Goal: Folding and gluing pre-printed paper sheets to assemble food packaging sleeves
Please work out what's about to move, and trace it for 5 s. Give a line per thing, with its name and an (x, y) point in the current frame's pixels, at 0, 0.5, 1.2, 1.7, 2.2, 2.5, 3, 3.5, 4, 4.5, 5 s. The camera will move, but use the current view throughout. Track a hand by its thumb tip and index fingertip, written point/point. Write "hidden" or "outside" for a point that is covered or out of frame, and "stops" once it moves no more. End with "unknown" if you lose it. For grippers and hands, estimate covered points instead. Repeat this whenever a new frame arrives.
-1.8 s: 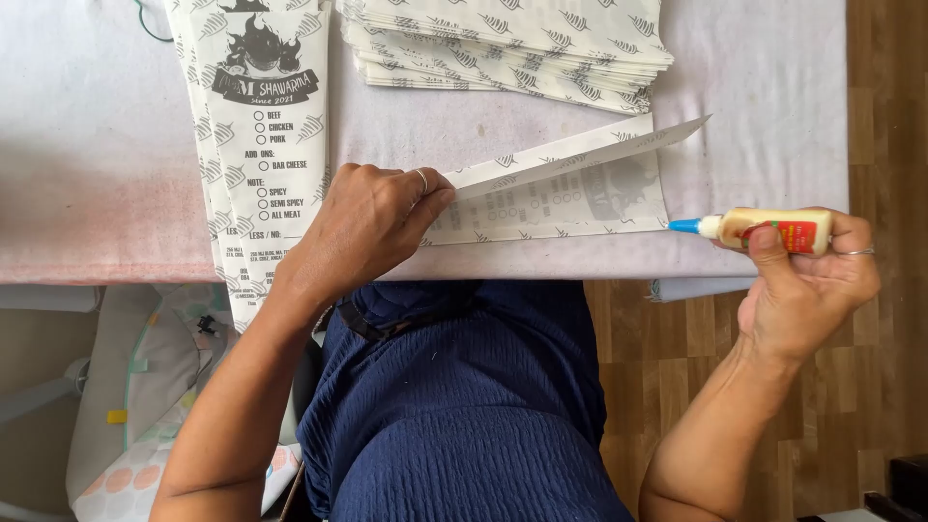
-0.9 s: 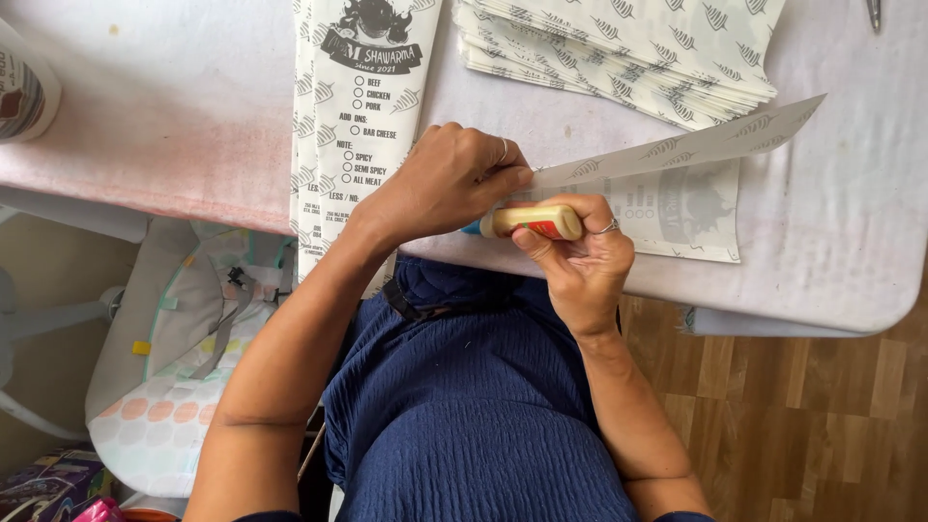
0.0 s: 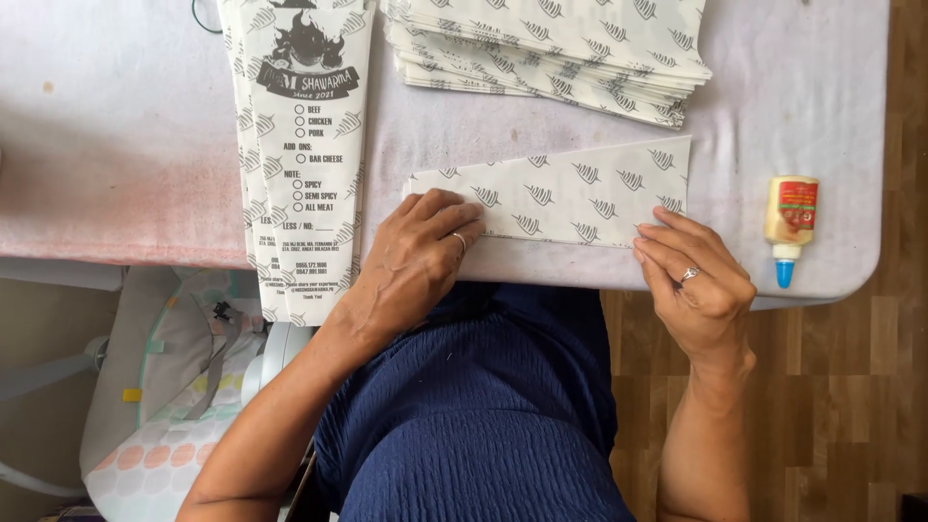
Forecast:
glue bottle with blue tip: (790, 218) (790, 218) (790, 218) (790, 218) (790, 218) (790, 218) (790, 218) (792, 216) (757, 249) (764, 255) (732, 256)
printed paper sleeve: (558, 196) (558, 197) (560, 196) (543, 200) (547, 201) (550, 199) (561, 27) stops
printed paper sleeve: (313, 145) (313, 145) (313, 145) (313, 145) (313, 145) (313, 145) (353, 134) (569, 196) (570, 194) (590, 195) (580, 193)
left hand: (468, 234)/(483, 224) (470, 227)/(482, 230) (511, 222)/(494, 225) (478, 205)/(456, 158) (513, 222)/(512, 172) (541, 284)/(537, 204) (308, 170)/(275, 130) (484, 218)/(480, 192) (493, 202)/(494, 197) (486, 166)/(477, 177) (484, 163)/(472, 169)
right hand: (641, 240)/(636, 241) (641, 236)/(638, 238) (583, 227)/(634, 144) (587, 235)/(642, 136) (533, 265)/(581, 154) (664, 168)/(715, 146) (646, 105)/(633, 90) (785, 224)/(848, 203) (754, 254)/(796, 252) (758, 249)/(794, 252) (729, 252)/(762, 258)

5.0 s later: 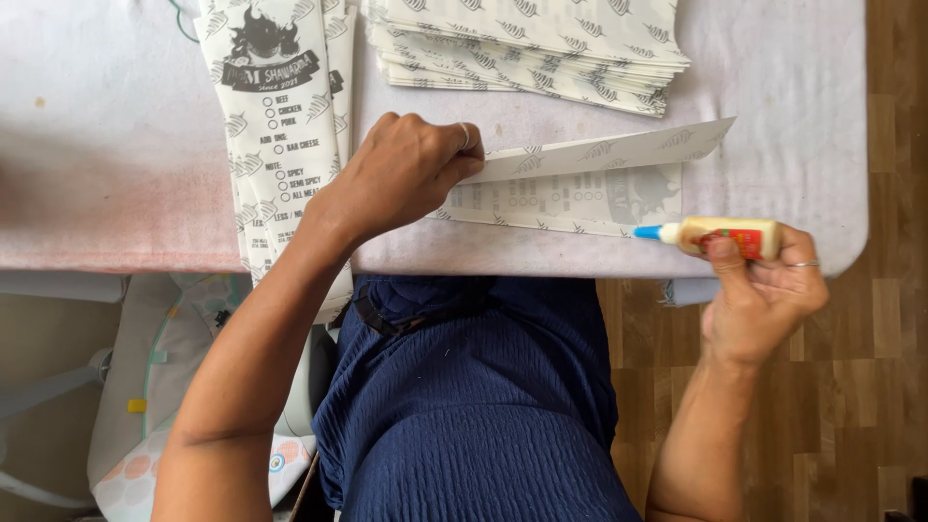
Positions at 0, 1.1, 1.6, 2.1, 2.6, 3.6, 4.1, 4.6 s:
glue bottle with blue tip: (721, 238) (781, 201) stops
printed paper sleeve: (568, 183) (558, 186) (556, 183) (556, 184) (553, 182) (549, 184) (540, 186) (552, 184)
left hand: (472, 157)/(460, 163) (467, 209)/(469, 212) (475, 211)/(479, 212) (451, 215)/(465, 209) (445, 221)/(456, 210) (490, 157)/(512, 130) (440, 211)/(408, 158) (533, 225)/(530, 163)
right hand: (718, 234)/(751, 240) (790, 189)/(813, 159) (643, 225)/(638, 227) (646, 223)/(637, 227) (620, 243)/(615, 215) (576, 226)/(601, 138) (583, 231)/(644, 121) (550, 247)/(594, 137)

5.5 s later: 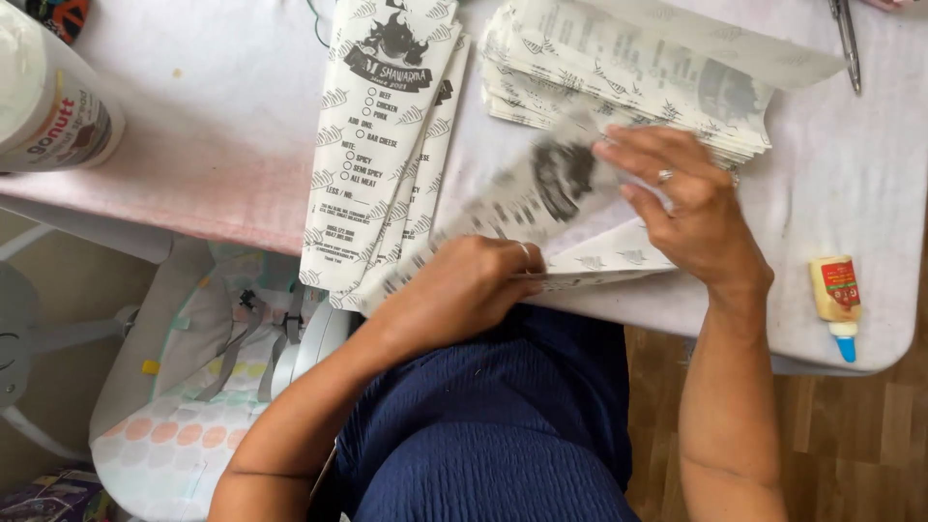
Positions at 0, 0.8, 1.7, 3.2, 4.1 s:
glue bottle with blue tip: (835, 296) (835, 296) (829, 273) (839, 325) (581, 255)
printed paper sleeve: (500, 218) (502, 214) (658, 242) (694, 239) (675, 245)
left hand: (538, 283)/(538, 279) (482, 227)/(473, 218) (556, 255)/(576, 222) (571, 220)/(561, 217) (568, 212)/(556, 210)
right hand: (622, 183)/(601, 143) (668, 144)/(685, 74) (820, 279)/(833, 261) (835, 313)/(852, 331) (579, 257)/(599, 246)

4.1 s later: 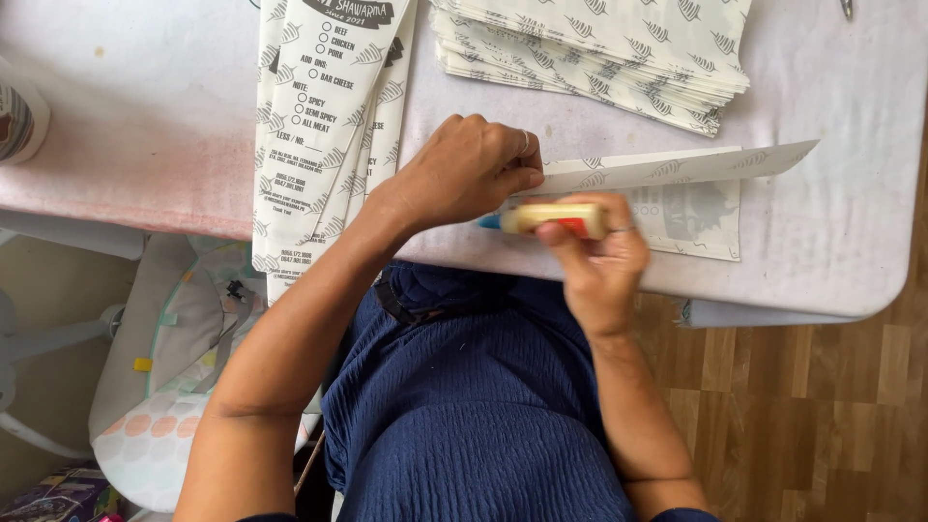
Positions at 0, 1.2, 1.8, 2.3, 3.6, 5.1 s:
glue bottle with blue tip: (551, 219) (816, 244) (816, 244) (816, 244) (816, 244) (807, 251)
printed paper sleeve: (638, 199) (609, 198) (611, 196) (610, 195) (611, 198) (601, 31)
printed paper sleeve: (319, 87) (319, 87) (319, 87) (319, 87) (319, 87) (590, 186)
left hand: (535, 173)/(522, 172) (527, 221)/(533, 219) (540, 236)/(543, 230) (578, 200)/(586, 202) (587, 296)/(596, 195) (521, 219)/(513, 201)
right hand: (547, 221)/(570, 208) (690, 241)/(685, 246) (632, 232)/(658, 228) (635, 241)/(677, 152) (652, 282)/(717, 212) (797, 248)/(849, 230)

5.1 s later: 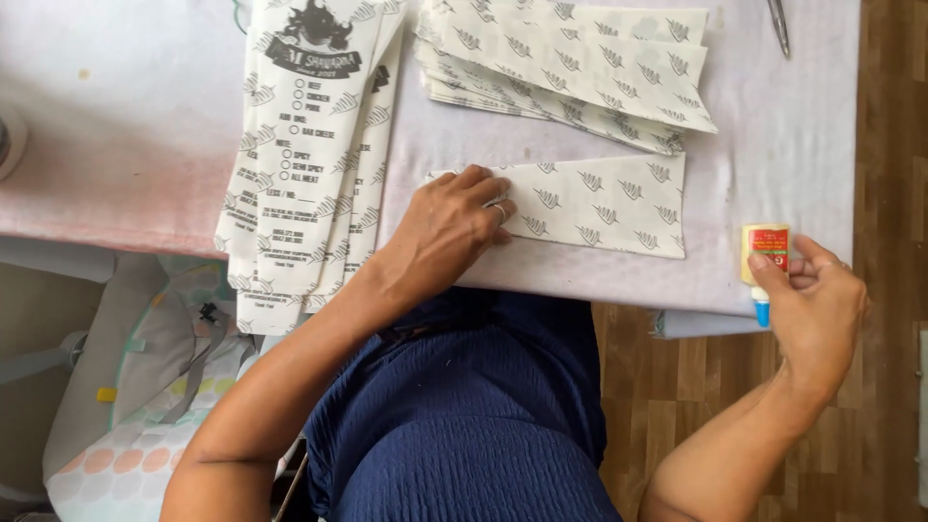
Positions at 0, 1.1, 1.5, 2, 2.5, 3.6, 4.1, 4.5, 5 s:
glue bottle with blue tip: (764, 261) (756, 262) (629, 238) (508, 216) (740, 227) (748, 246) stops
printed paper sleeve: (568, 203) (584, 197) (571, 194) (598, 194) (564, 201) (562, 197) (560, 197) (566, 199) (570, 206)
left hand: (505, 235)/(498, 218) (506, 174)/(489, 179) (503, 171)/(491, 172) (506, 176)/(491, 176) (501, 226)/(494, 218) (477, 242)/(506, 219) (494, 249)/(501, 226) (549, 199)/(549, 198) (464, 220)/(498, 149)
right hand: (755, 258)/(799, 241) (753, 257)/(781, 264) (622, 238)/(649, 232) (495, 223)/(519, 200) (727, 230)/(740, 207) (615, 260)/(620, 240) (593, 238)/(605, 194) (599, 245)/(634, 154) (549, 269)/(622, 150)

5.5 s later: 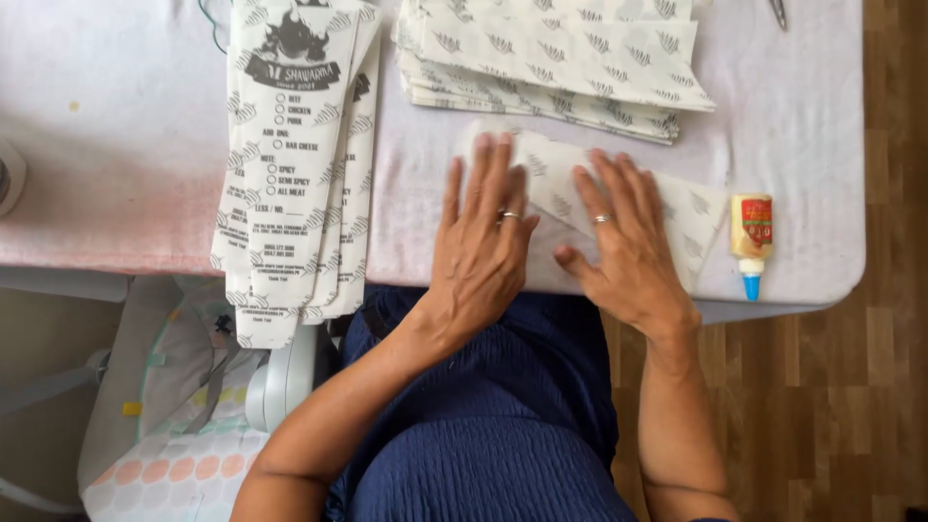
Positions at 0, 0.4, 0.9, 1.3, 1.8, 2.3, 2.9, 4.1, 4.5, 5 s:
printed paper sleeve: (587, 196) (529, 225) (535, 224) (541, 222) (541, 223) (539, 221) (537, 226) (590, 67) (551, 35) (551, 35)
printed paper sleeve: (284, 142) (284, 142) (284, 142) (284, 142) (284, 142) (284, 142) (284, 142) (456, 189) (550, 212) (557, 216)
left hand: (533, 215)/(520, 169) (509, 244)/(509, 191) (511, 254)/(521, 209) (510, 255)/(513, 251) (508, 254)/(511, 253) (480, 278)/(492, 247) (477, 272)/(485, 247) (407, 212)/(392, 157) (249, 185)/(236, 129) (491, 251)/(491, 231)
right hand: (551, 250)/(575, 171) (504, 283)/(518, 201) (577, 284)/(579, 253) (605, 275)/(606, 271) (607, 275)/(607, 273) (592, 314)/(629, 263) (601, 227)/(645, 182) (600, 123)/(606, 51) (577, 258)/(577, 225) (761, 225)/(776, 221)

